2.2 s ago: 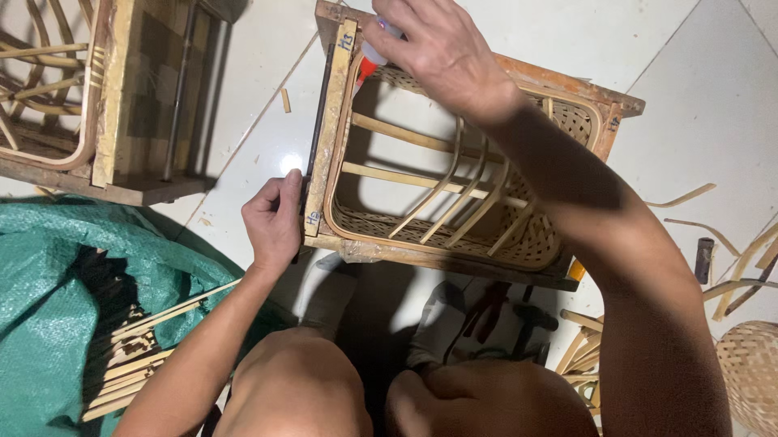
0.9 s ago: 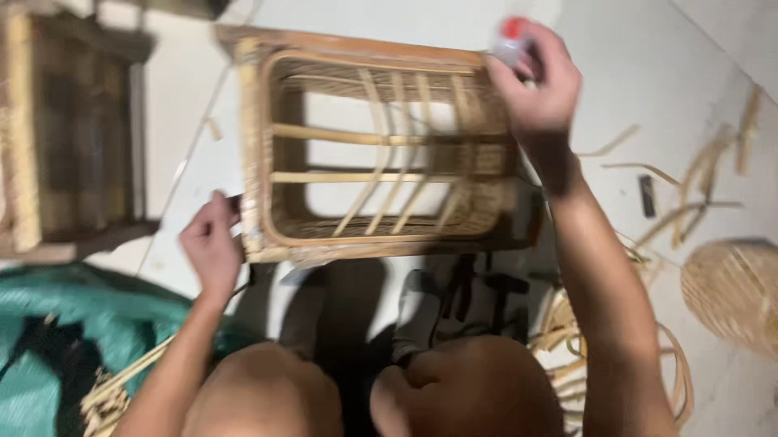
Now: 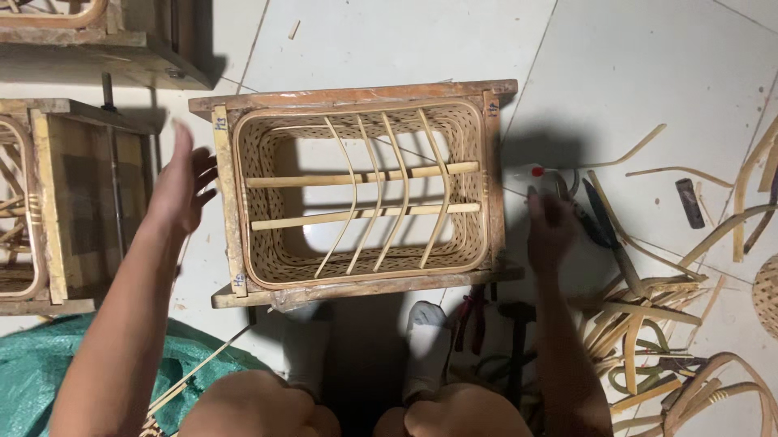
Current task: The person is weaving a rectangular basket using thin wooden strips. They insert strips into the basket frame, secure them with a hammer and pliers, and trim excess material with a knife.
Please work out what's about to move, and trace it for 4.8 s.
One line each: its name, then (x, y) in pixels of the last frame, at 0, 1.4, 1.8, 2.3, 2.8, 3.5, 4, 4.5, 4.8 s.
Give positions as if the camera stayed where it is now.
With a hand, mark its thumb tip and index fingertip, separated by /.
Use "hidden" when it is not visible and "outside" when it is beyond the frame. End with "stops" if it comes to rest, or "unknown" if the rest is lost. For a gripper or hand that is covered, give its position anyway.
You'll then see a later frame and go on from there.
woven rectangular basket in wooden frame: (362, 194) (442, 83) (409, 119) (383, 140) (373, 137) (383, 136) (394, 155) (423, 184) (414, 186)
right hand: (534, 197)/(533, 201) (576, 244)/(575, 232) (435, 304)/(463, 289) (376, 321)/(359, 284) (532, 240)/(549, 229) (527, 195)/(526, 196) (599, 295)/(611, 293) (527, 326)/(542, 321) (504, 330)/(508, 318)

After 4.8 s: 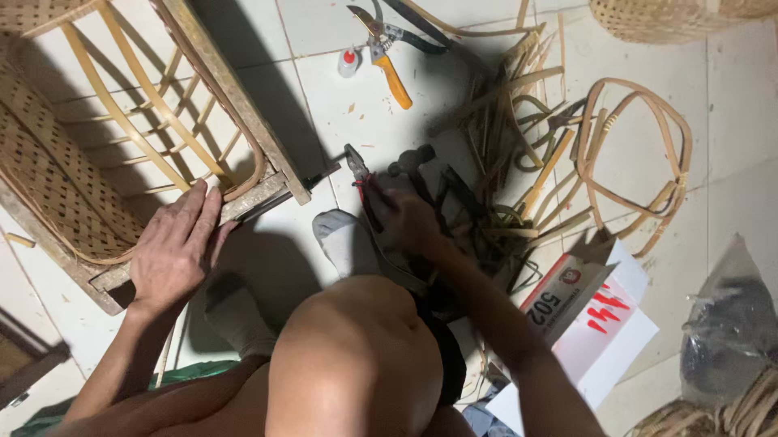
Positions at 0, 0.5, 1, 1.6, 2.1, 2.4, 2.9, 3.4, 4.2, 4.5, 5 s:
woven rectangular basket in wooden frame: (128, 121) (125, 104) (110, 101) (97, 112) (95, 112) (90, 113) (105, 109) (101, 100) (104, 108) (92, 102) (65, 109)
dark-bladed knife with long wooden handle: (447, 41) (447, 41) (464, 95) (352, 192) (355, 187) (358, 180) (333, 194) (181, 270) (204, 268) (190, 234) outside
left hand: (229, 226)/(213, 191) (244, 225)/(208, 179) (250, 224)/(218, 177) (246, 214)/(229, 173) (253, 210)/(237, 168) (254, 209)/(237, 170) (257, 210)/(234, 181) (70, 253)/(70, 227) (101, 224)/(51, 199) (98, 226)/(42, 199) (99, 216)/(27, 192)
right hand: (383, 210)/(386, 196) (448, 55)/(459, 50) (454, 104)/(444, 87) (299, 197)/(328, 195) (322, 197)/(303, 175) (342, 190)/(306, 168) (325, 205)/(301, 167) (146, 301)/(137, 264) (166, 286)/(157, 250) (157, 272)/(127, 241) (2, 108)/outside

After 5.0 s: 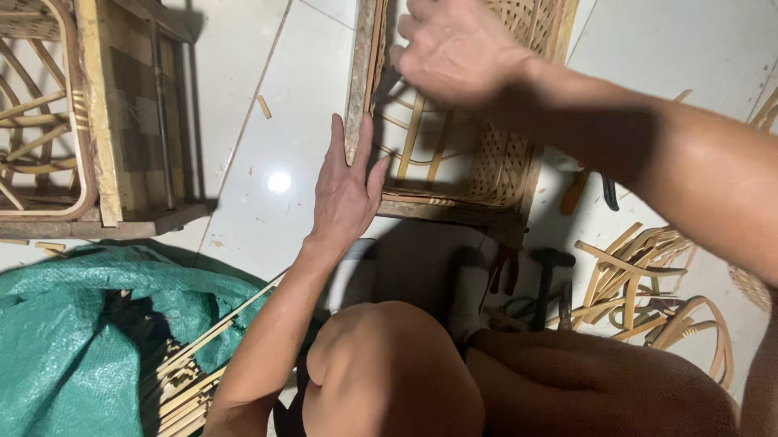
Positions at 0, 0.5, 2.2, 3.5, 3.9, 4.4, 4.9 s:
woven rectangular basket in wooden frame: (459, 91) (464, 81) (463, 76) (471, 79) (469, 80) (464, 84) (464, 93)
dark-bladed knife with long wooden handle: (413, 49) (422, 20) outside hidden outside hidden hidden
left hand: (385, 163)/(365, 115) (386, 159)/(373, 112) (395, 61)/outside (373, 77)/outside (374, 77)/outside (376, 76)/outside (380, 75)/(352, 7)
right hand: (423, 60)/(444, 29) (433, 49)/(445, 15) outside unknown

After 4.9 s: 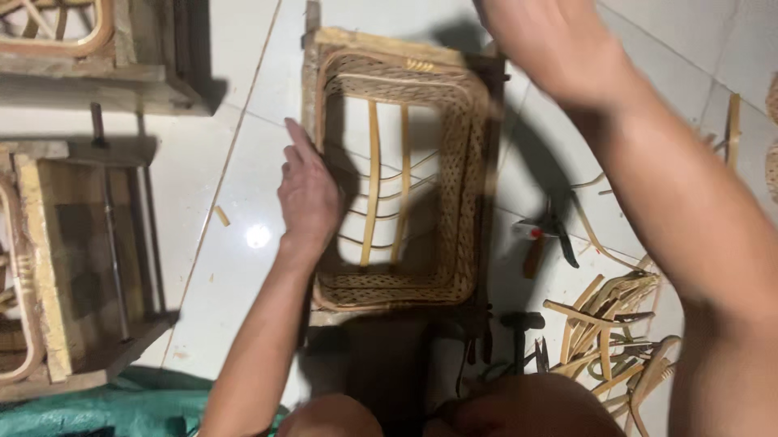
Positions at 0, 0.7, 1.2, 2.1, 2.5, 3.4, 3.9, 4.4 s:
woven rectangular basket in wooden frame: (401, 180) (394, 195) (384, 190) (376, 182) (375, 184) (381, 200) (377, 208) (377, 208)
dark-bladed knife with long wooden handle: hidden (617, 95) (566, 58) (566, 220) (556, 187) (527, 351) (577, 318) (544, 385)
left hand: (319, 173)/(280, 120) (412, 108)/(380, 23) (431, 92)/(389, 64) (502, 229)/(458, 176) (497, 228)/(457, 174) (418, 333)/(402, 300) outside outside

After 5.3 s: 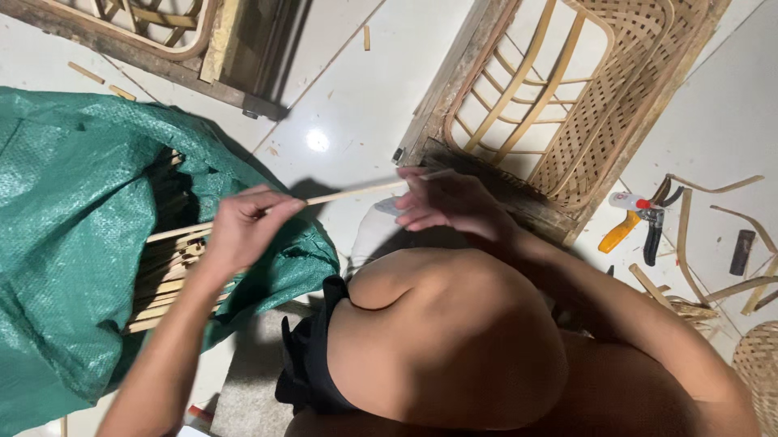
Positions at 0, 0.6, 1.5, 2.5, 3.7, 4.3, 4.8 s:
woven rectangular basket in wooden frame: (571, 91) (571, 91) (571, 91) (571, 91) (571, 91) (571, 91) (578, 108)
long pale bamboo strip: (298, 204) (320, 179) (394, 165) (504, 215) (540, 214) (510, 202) (502, 193)
left hand: (298, 205)/(296, 198) (240, 209)/(247, 208) (345, 175)/(354, 165) outside (622, 7)/outside (541, 53)/outside (468, 93)/(532, 28)
right hand: (423, 188)/(406, 175) (462, 124)/(451, 128) (634, 105)/(622, 102) outside (777, 163)/outside (662, 117)/(691, 100) (624, 127)/(666, 101)

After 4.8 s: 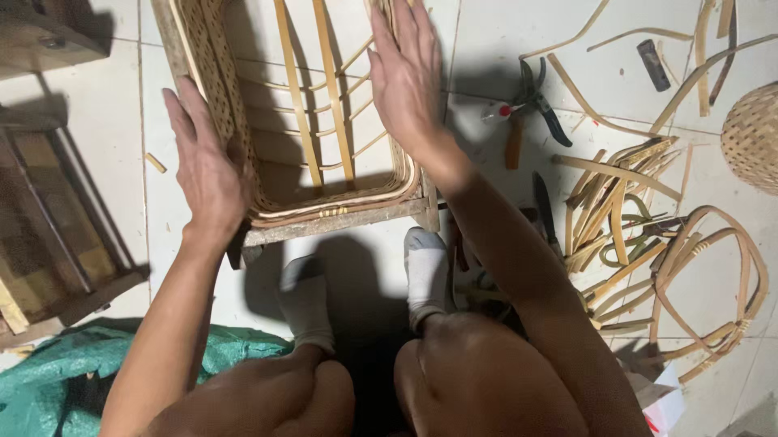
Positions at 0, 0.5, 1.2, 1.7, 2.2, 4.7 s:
woven rectangular basket in wooden frame: (304, 91) (306, 112) (310, 126) (301, 116) (326, 108) (326, 108)
long pale bamboo strip: (328, 206) (334, 225) (348, 235) (326, 248) (360, 242) (288, 251)
left hand: (212, 162)/(177, 81) (238, 166)/(184, 111) (332, 236)/(304, 237) (401, 261)/(395, 236) outside unknown
right hand: (377, 53)/(378, 2) (391, 80)/(397, 35) (395, 98)/(399, 59) (398, 108)/(403, 66) (407, 111)/(413, 67) (306, 219)/(304, 203)

